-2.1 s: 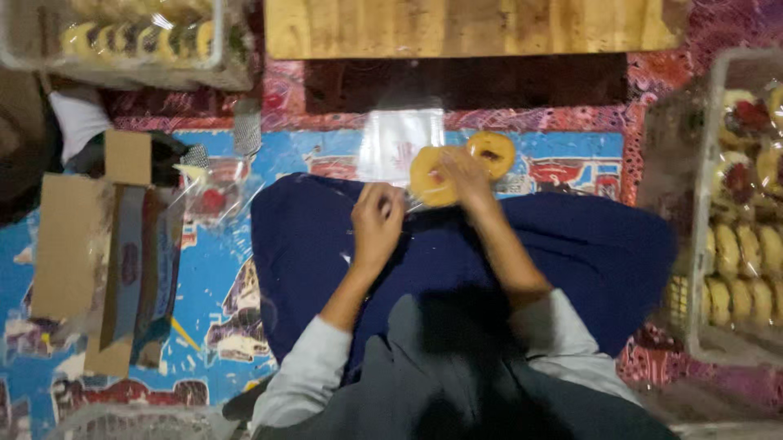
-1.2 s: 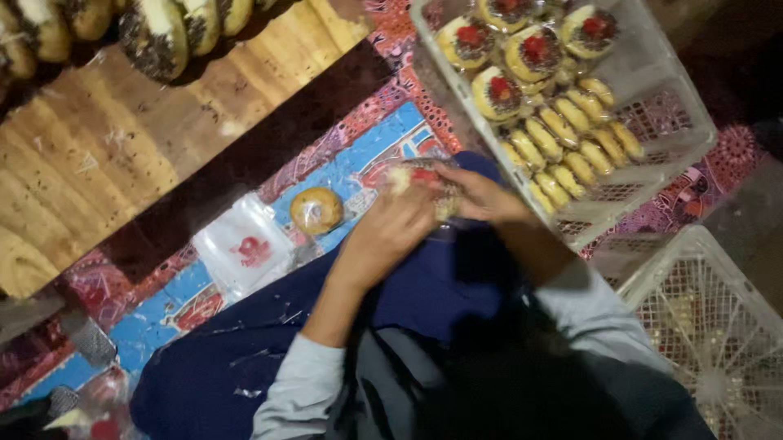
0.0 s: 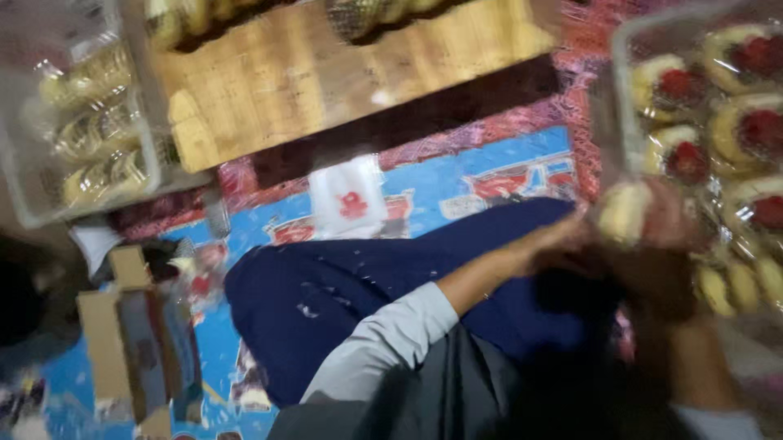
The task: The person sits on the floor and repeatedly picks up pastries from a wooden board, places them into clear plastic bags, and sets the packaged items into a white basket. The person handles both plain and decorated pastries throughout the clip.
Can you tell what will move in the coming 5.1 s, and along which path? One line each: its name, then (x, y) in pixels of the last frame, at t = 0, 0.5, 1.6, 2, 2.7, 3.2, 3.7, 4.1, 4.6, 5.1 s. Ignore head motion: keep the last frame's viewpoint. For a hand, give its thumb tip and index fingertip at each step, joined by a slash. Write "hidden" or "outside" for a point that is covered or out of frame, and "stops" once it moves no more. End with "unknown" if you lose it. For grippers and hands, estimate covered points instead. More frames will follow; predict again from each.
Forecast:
bagged donut with red logo: (636, 214) outside hidden hidden hidden hidden hidden hidden hidden hidden
chocolate and cheese topped donut: hidden (197, 20) (197, 20) (197, 20) (198, 37) (214, 215) (215, 237) (240, 340) (232, 346) (263, 335)
clear plastic bag with red logo: hidden hidden (260, 267) (197, 238) (159, 223) (135, 245) (158, 271) (200, 361) (194, 366) (240, 347)
left hand: (581, 217)/(600, 231) (355, 176)/(353, 161) (276, 205)/(257, 190) (249, 206)/(229, 198) (184, 216)/(188, 195) (178, 224)/(187, 191) (261, 287)/(236, 272) (227, 326)/(232, 320) (219, 342)/(221, 332) (232, 324)/(248, 308)
right hand: (542, 252)/(580, 188) outside (297, 220)/(288, 201) (260, 212)/(237, 184) (203, 77)/(190, 10) (208, 246)/(193, 193) (236, 258)/(227, 213) (232, 332)/(235, 321) (276, 262)/(263, 249) (270, 286)/(265, 290)

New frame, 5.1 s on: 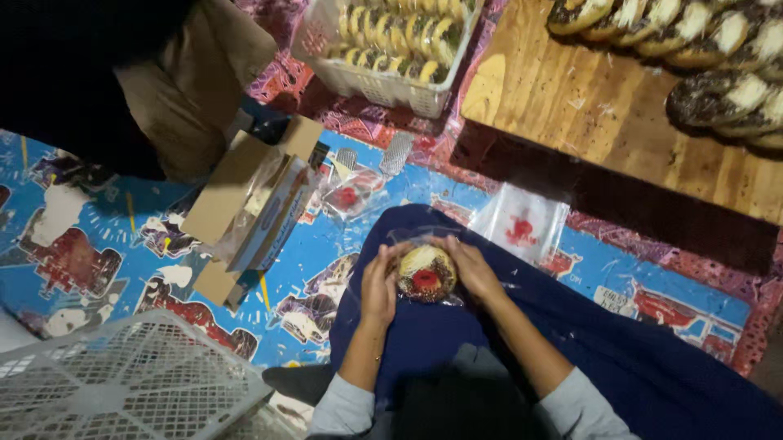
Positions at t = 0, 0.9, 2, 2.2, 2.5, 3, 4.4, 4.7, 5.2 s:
chocolate and cheese topped donut: (426, 274) (575, 232) (588, 249) stops
clear plastic bag with red logo: (426, 271) (570, 235) (587, 249) stops
chocolate and cheese topped donut: (716, 100) (716, 100) (716, 100) (716, 100) (716, 100) (716, 100) (582, 148) (557, 146) (503, 174)
clear plastic bag with red logo: hidden (531, 212) (588, 145) (593, 149) (604, 141) (627, 134) (541, 125) (555, 130) (506, 168)
left hand: (386, 243)/(404, 238) (522, 201)/(526, 184) (593, 182)/(587, 190) (604, 184)/(593, 185) (602, 181)/(609, 172) (594, 156)/(589, 112) (499, 113)/(532, 96) (513, 116)/(549, 103) (521, 234)/(511, 191)
right hand: (448, 233)/(428, 233) (594, 222)/(589, 219) (608, 175)/(618, 152) (605, 183)/(610, 161) (607, 180)/(612, 157) (589, 161)/(611, 117) (604, 173)/(649, 133) (563, 177)/(620, 128) (522, 207)/(532, 168)

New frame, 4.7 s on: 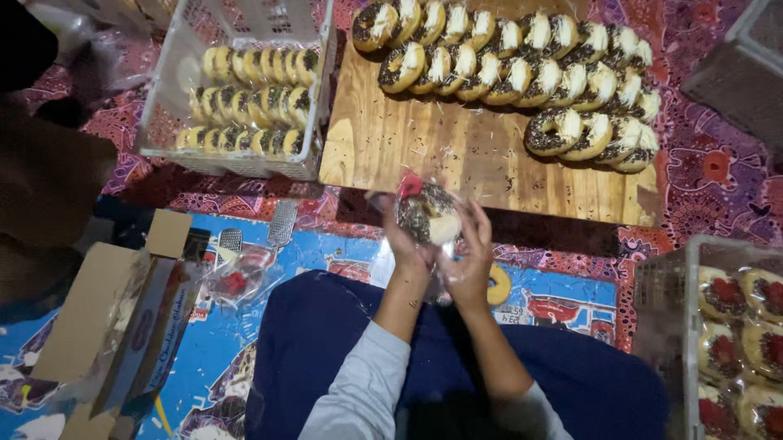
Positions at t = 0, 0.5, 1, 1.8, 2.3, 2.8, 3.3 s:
chocolate and cheese topped donut: (429, 215) (389, 250) (319, 356) (333, 350) (331, 338) (313, 317) (435, 288)
clear plastic bag with red logo: (421, 204) (387, 246) (319, 351) (333, 346) (333, 335) (315, 314) (434, 286)
left hand: (384, 197)/(416, 176) (414, 304)/(391, 270) (297, 330)/(309, 321) (321, 333)/(323, 320) (296, 344)/(290, 324) (290, 347)/(299, 355) (413, 286)/(404, 278)
right hand: (435, 246)/(468, 198) (412, 277)/(413, 238) (315, 349)/(313, 340) (337, 345)/(317, 323) (359, 341)/(354, 316) (354, 309)/(356, 316) (449, 278)/(449, 274)

